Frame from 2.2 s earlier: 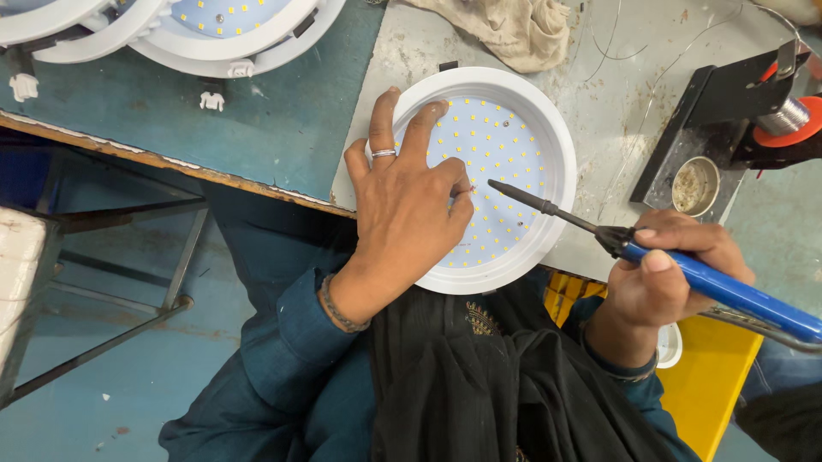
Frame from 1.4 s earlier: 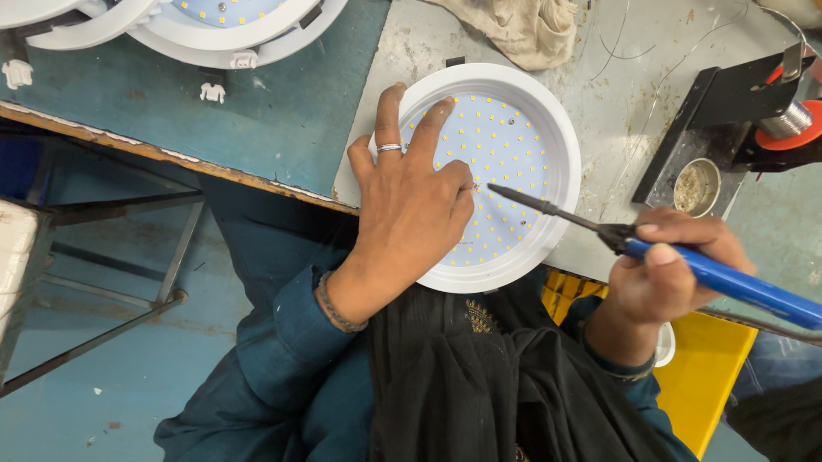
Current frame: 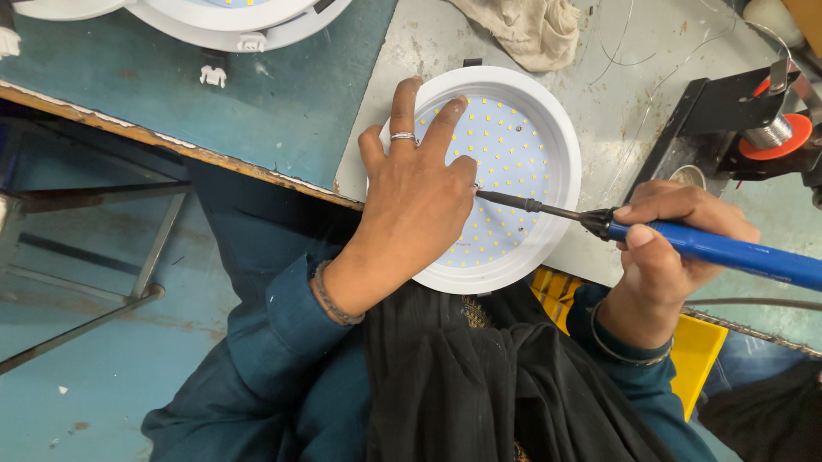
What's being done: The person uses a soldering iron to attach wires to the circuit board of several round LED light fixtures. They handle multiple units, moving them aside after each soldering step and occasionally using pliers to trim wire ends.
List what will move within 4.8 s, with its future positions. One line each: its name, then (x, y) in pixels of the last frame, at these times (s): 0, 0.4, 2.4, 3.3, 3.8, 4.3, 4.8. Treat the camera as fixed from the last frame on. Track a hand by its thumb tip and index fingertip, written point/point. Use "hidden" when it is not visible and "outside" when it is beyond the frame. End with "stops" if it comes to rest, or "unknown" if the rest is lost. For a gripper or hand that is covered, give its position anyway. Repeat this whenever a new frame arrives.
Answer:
blue soldering iron: (674, 239) (681, 234) (684, 213) (643, 187) (626, 197) (650, 218) (660, 205)
left hand: (463, 183)/(452, 184) (466, 188)/(455, 187) outside outside outside (163, 4)/outside (392, 62)/(424, 47)
right hand: (637, 228)/(637, 212) (655, 221)/(667, 211) (671, 180)/(708, 161) (636, 175)/(653, 160) (614, 204)/(629, 186) (640, 221)/(653, 207) (651, 213)/(664, 196)

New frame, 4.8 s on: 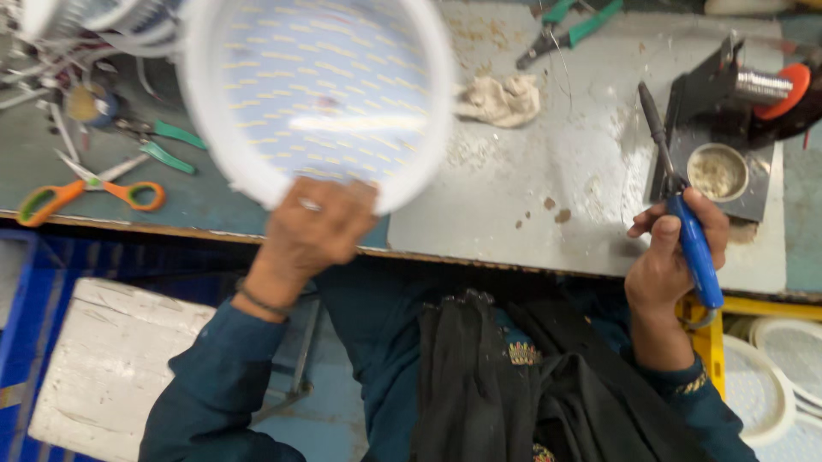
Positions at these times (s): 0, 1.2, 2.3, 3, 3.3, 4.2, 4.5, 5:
blue soldering iron: (681, 212) (501, 109) (723, 193) (760, 201) (753, 254) (716, 254) (708, 251) (701, 255)
round white LED fixture: (319, 90) (385, 108) (538, 218) (563, 210) (564, 227) (556, 219) stops
round white LED fixture: hidden (307, 13) (459, 123) (480, 124) stops
round white LED fixture: hidden (351, 207) (546, 323) hidden hidden hidden hidden hidden
left hand: (361, 199)/(368, 187) (293, 45)/(260, 17) (407, 147)/(410, 126) (533, 226)/(547, 207) (544, 240)/(551, 234) (543, 232)/(548, 227) (548, 237)/(550, 231) (552, 239)/(547, 235)
right hand: (668, 222)/(689, 202) (441, 141)/(516, 76) (617, 222)/(726, 184) (643, 240)/(768, 195) (640, 279)/(757, 258) (624, 285)/(717, 254) (619, 285)/(706, 255) (616, 286)/(697, 259)

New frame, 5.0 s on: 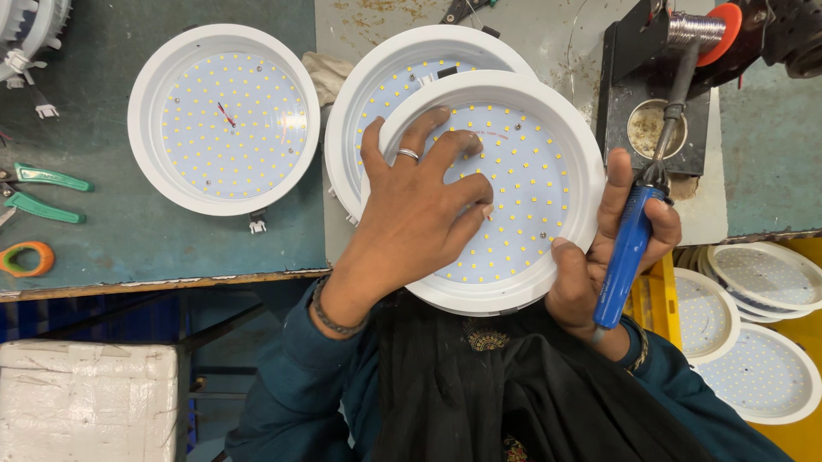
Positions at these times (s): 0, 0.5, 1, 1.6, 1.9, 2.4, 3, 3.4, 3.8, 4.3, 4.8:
blue soldering iron: (645, 205) (644, 206) (645, 201) (690, 210) (771, 237) (694, 204) (684, 221) (678, 220) (660, 239) (684, 235) (600, 252)
round white LED fixture: (488, 191) (486, 193) (485, 193) (481, 195) (478, 195) (468, 196) (463, 195) (462, 195) (462, 195) (464, 196) (464, 206)
left hand: (487, 213)/(480, 209) (476, 204)/(462, 209) (475, 213)/(465, 213) (464, 211)/(454, 218) (460, 210)/(451, 217) (456, 209)/(445, 215) (454, 206)/(443, 212) (452, 208)/(442, 216) (449, 208)/(442, 213) (453, 209)/(445, 215) (419, 135)/(414, 108)
right hand: (563, 246)/(639, 213) (561, 246)/(639, 215) (562, 245)/(639, 216) (624, 236)/(713, 215) outside/(816, 208) (711, 199)/(737, 169) (693, 215)/(742, 190) (672, 214)/(714, 197) (640, 232)/(670, 201) (689, 231)/(741, 197) (554, 298)/(604, 257)

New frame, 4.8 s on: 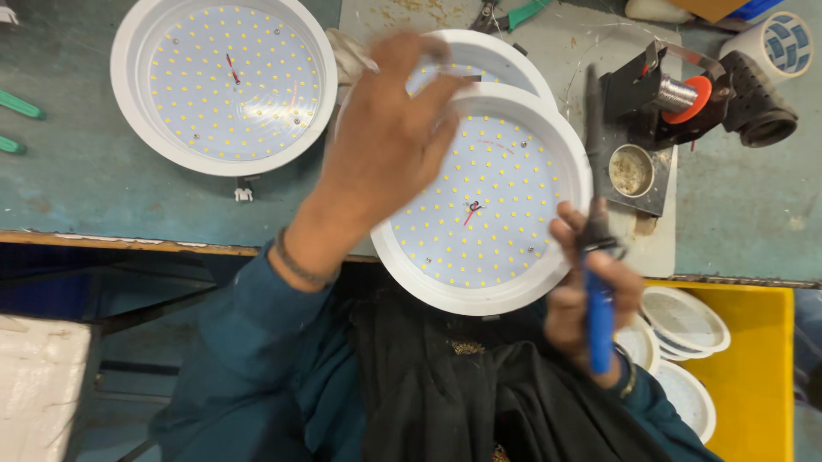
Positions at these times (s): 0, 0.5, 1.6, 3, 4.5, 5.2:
blue soldering iron: (597, 250) (694, 224) (656, 162) (736, 188) (708, 173) (709, 173)
round white LED fixture: (478, 199) (530, 134) (517, 147) (508, 136) (500, 137) (500, 137)
round white LED fixture: (469, 67) (410, 190) (411, 230) stops
left hand: (460, 122)/(464, 94) (433, 113)/(438, 43) (491, 148)/(495, 140) (488, 154)/(483, 153) (480, 154)/(477, 153) (481, 153)/(478, 154)
right hand: (551, 290)/(600, 255) (587, 224)/(684, 194) (596, 215)/(656, 164) (726, 227)/(766, 163) (683, 163)/(666, 151) (673, 157)/(656, 149)

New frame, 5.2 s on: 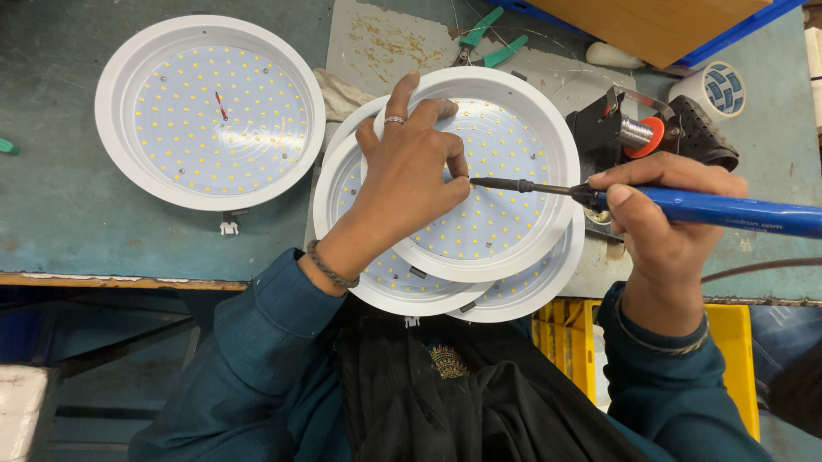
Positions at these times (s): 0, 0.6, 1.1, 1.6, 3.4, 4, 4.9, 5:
blue soldering iron: (649, 201) (652, 194) (647, 186) (652, 172) (587, 229) (582, 216) (617, 198) (620, 208)
round white LED fixture: (473, 173) (470, 174) (467, 170) (465, 171) (449, 61) (377, 20) outside outside
round white LED fixture: (392, 263) (392, 263) (392, 263) (392, 263) (392, 263) (392, 263) (466, 209) (464, 212)
round white LED fixture: (533, 282) (533, 282) (533, 282) (533, 282) (527, 241) (526, 232) hidden hidden
left hand: (456, 188)/(454, 188) (457, 185)/(454, 184) (457, 164)/(454, 161) (455, 172)/(452, 170) outside outside (417, 228)/(381, 172) (413, 239)/(380, 193)
right hand: (620, 188)/(605, 183) (633, 185)/(622, 173) (618, 174)/(601, 172) (641, 159)/(623, 162) (542, 264)/(580, 221) (535, 246)/(575, 211) (576, 206)/(625, 181) (566, 222)/(629, 191)

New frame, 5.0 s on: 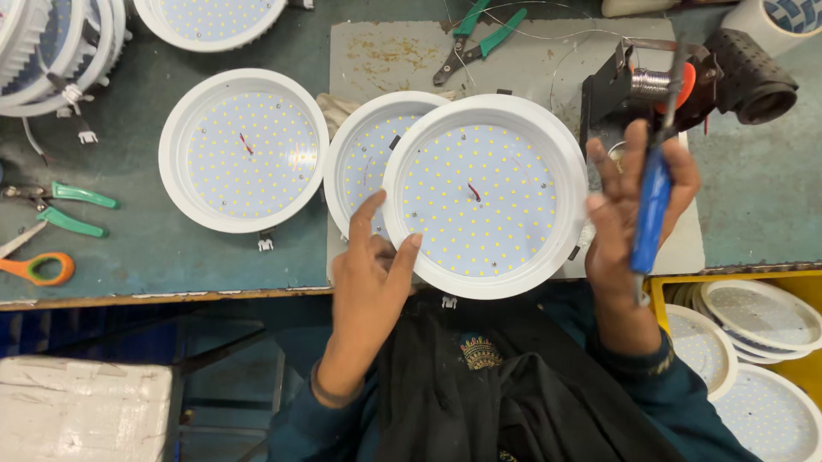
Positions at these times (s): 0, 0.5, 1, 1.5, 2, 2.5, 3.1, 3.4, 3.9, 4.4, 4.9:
blue soldering iron: (658, 173) (625, 162) (617, 163) (615, 168) (617, 164) (616, 169) (667, 173) (699, 204) (774, 279) (702, 255) (701, 243)
round white LED fixture: (484, 196) (490, 198) (486, 200) (491, 197) (495, 197) (494, 197) (493, 195) (491, 195) (477, 194) (464, 191) (463, 191)
left hand: (413, 235)/(380, 195) (483, 221)/(482, 189) (494, 223)/(506, 194) (491, 209)/(490, 203) (491, 201)/(496, 191) (488, 202)/(486, 200) (484, 201)/(483, 200) (478, 199)/(481, 198) (479, 198)/(479, 194) stops
right hand: (593, 196)/(668, 151) (581, 213)/(617, 156) (575, 211)/(610, 154) (576, 212)/(607, 160) (579, 210)/(610, 161) (578, 211)/(607, 159) (605, 215)/(659, 172) (685, 234)/(714, 196) (800, 263)/(779, 271) (673, 236)/(669, 235) (668, 225)/(664, 227)

